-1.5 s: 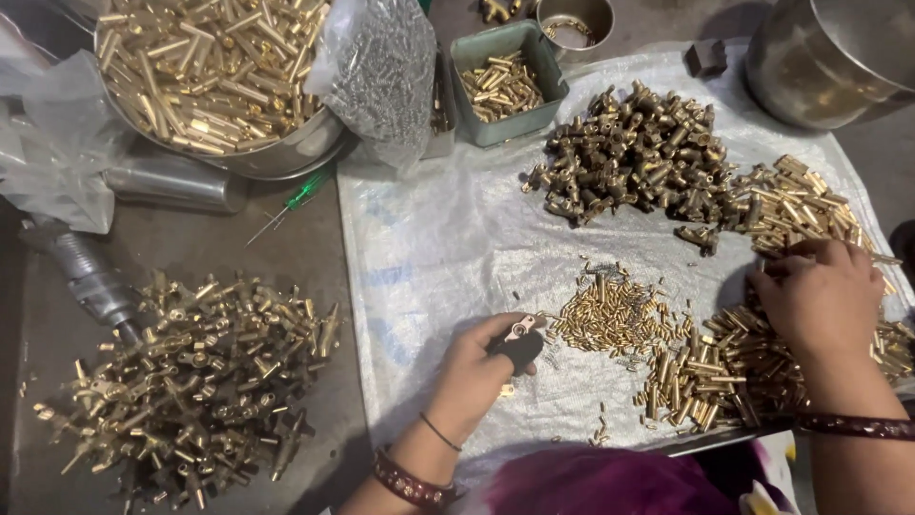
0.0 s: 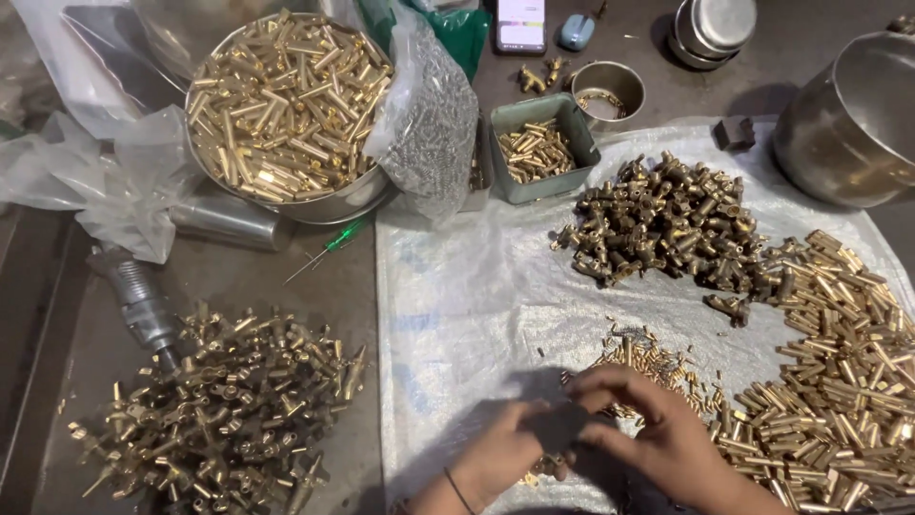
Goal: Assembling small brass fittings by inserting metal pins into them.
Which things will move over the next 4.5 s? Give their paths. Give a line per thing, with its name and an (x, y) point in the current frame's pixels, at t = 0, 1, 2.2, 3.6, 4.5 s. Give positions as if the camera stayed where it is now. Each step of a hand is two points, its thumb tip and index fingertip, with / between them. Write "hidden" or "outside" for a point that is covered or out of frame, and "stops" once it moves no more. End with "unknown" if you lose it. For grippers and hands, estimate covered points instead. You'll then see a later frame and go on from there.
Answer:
brass fitting: (550, 455) (523, 423) hidden hidden hidden
brass fitting: (729, 306) (729, 306) (729, 306) (525, 397) (552, 404)
left hand: (573, 410)/(587, 421) (513, 363)/(542, 380) (273, 417)/(265, 358) (524, 419)/(535, 402) (548, 435)/(575, 409)
right hand: (587, 431)/(580, 386) (554, 404)/(546, 390) (723, 319)/(733, 298) (609, 410)/(589, 379) (622, 345)/(642, 328)

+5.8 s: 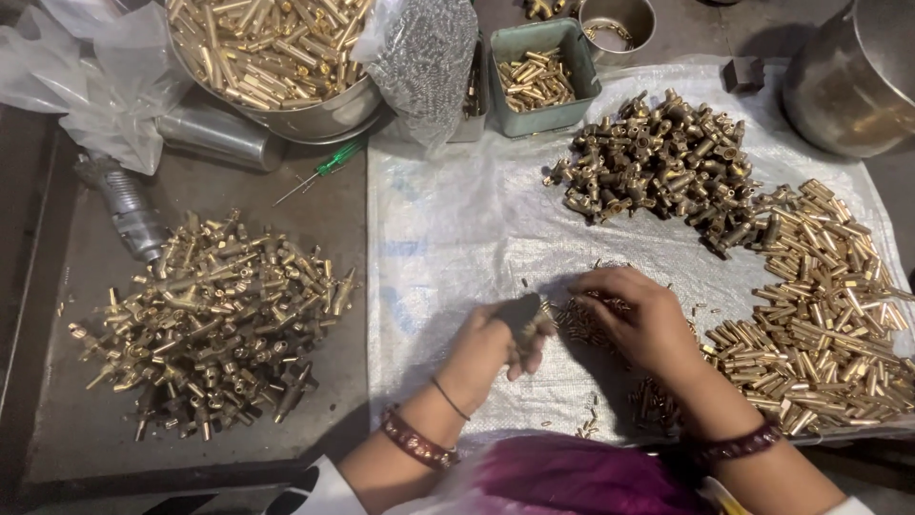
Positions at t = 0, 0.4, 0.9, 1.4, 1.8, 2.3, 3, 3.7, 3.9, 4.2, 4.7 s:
brass fitting: (533, 323) (520, 341) (524, 336) (522, 347) (525, 346) hidden hidden hidden hidden hidden hidden
brass fitting: hidden hidden hidden hidden hidden (667, 236) (507, 314) (526, 329) (527, 336) (531, 328) (536, 351)
left hand: (537, 315)/(549, 339) (516, 305)/(533, 340) (506, 317)/(522, 331) (504, 323)/(521, 335) (513, 313)/(533, 341) (524, 340)/(549, 341) (522, 332)/(531, 309) (531, 357)/(552, 335) (534, 358)/(553, 338) (536, 357)/(557, 339) (537, 365)/(550, 342)
right hand: (581, 311)/(577, 280) (553, 316)/(551, 298) (552, 324)/(553, 307) (537, 338)/(530, 318) (549, 323)/(550, 310) (653, 246)/(667, 224) (599, 349)/(576, 313) (630, 369)/(643, 328) (625, 371)/(624, 343) (632, 331)/(620, 302) (561, 355)/(553, 340)

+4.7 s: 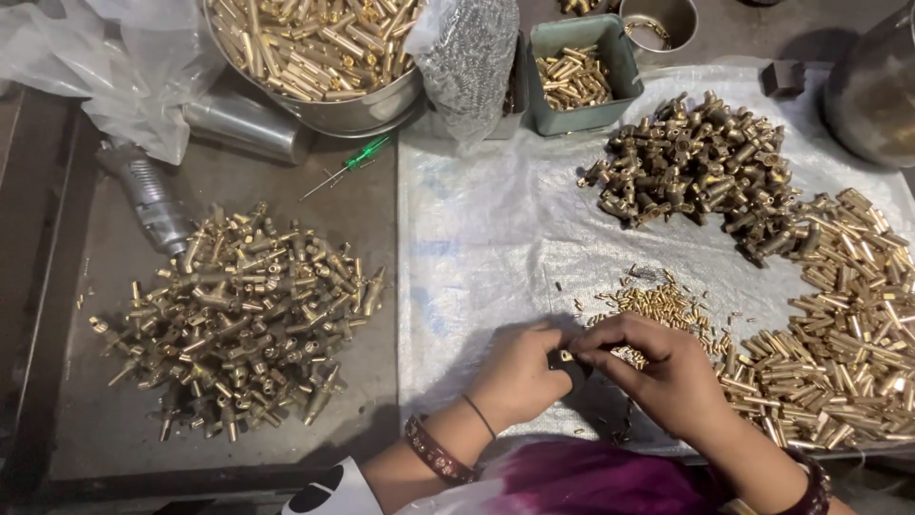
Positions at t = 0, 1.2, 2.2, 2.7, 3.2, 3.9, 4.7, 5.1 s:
brass fitting: (566, 355) (571, 333) (573, 345) (541, 342) (536, 347) (535, 343) (537, 352) (544, 347)
left hand: (568, 369)/(580, 346) (561, 360)/(578, 334) (584, 366)/(595, 364) (546, 302)/(560, 336) (527, 312)/(546, 329) (533, 313)/(552, 333) (537, 319)/(556, 345) (551, 307)/(561, 352)
right hand: (593, 360)/(585, 344) (597, 325)/(590, 310) (598, 349)/(592, 327) (582, 303)/(581, 287) (570, 342)/(567, 323) (561, 347)/(558, 325) (564, 355)/(561, 339) (589, 327)/(590, 314)

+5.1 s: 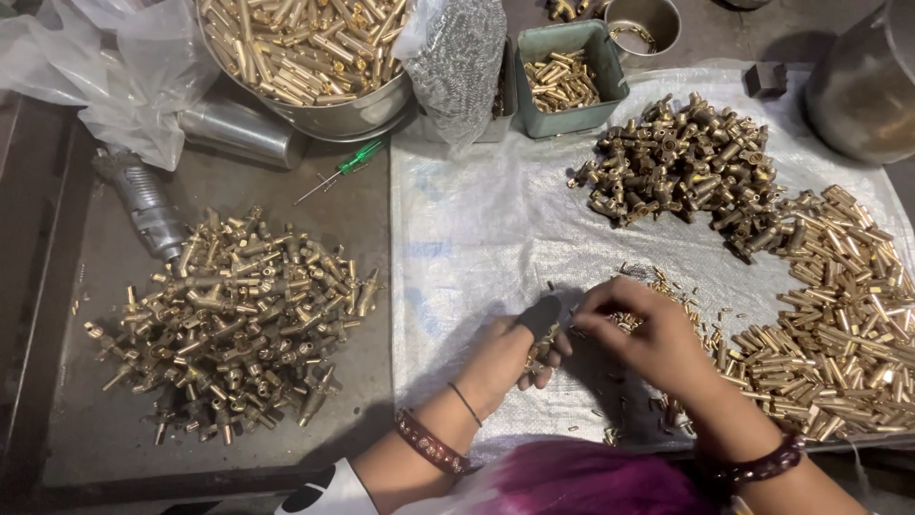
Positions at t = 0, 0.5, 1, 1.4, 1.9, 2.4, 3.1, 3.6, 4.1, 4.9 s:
brass fitting: (542, 348) (543, 354) (547, 361) (544, 365) (545, 366) hidden hidden hidden hidden hidden
brass fitting: hidden hidden hidden hidden hidden hidden hidden (639, 275) (659, 278) (660, 285)
bunch of dark brass fittings: (752, 229) (756, 223) (743, 219) (651, 253) (634, 254) (644, 250) (600, 255) stops
left hand: (548, 308)/(559, 353) (556, 313)/(565, 355) (563, 319)/(568, 359) (560, 323)/(568, 359) (563, 326)/(571, 362) (572, 332)/(576, 367) (556, 333)/(563, 357) (536, 333)/(557, 322) (554, 341)/(569, 330) (566, 336)/(576, 333)
right hand: (586, 326)/(586, 314) (736, 241)/(774, 211) (720, 231)/(742, 207) (687, 234)/(709, 204) (749, 208)/(787, 187) (663, 229)/(691, 208) (667, 268)/(666, 244) (654, 282)/(657, 261) (653, 288)/(661, 264) (647, 298)/(664, 264)

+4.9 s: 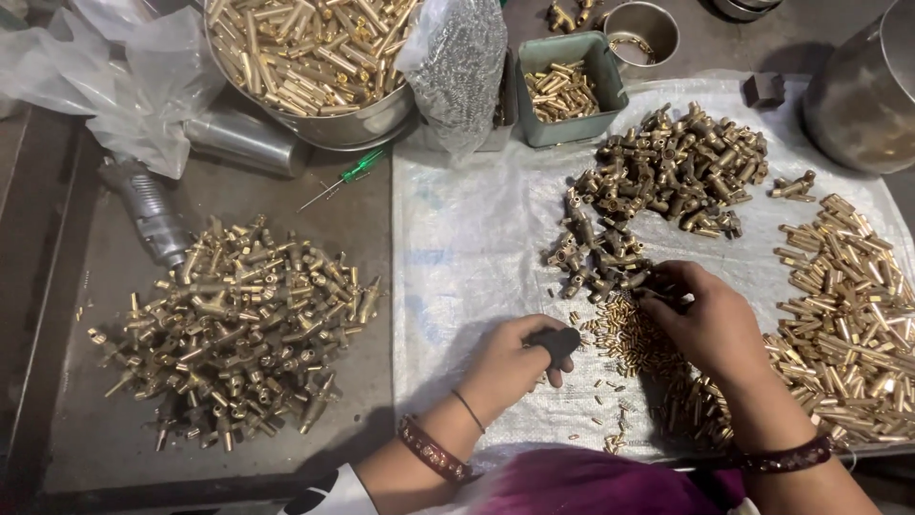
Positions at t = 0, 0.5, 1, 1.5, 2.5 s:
brass fitting: (658, 290) (557, 331) (553, 328) (558, 336) (562, 335)
left hand: (565, 342)/(575, 338) (562, 359)/(569, 335) (551, 352)/(560, 320) (552, 362)/(556, 320) (554, 373)/(566, 332)
right hand: (645, 304)/(662, 270) (617, 335)/(616, 297) (601, 364)/(585, 334) (586, 347)/(581, 327) (583, 347)/(585, 332)

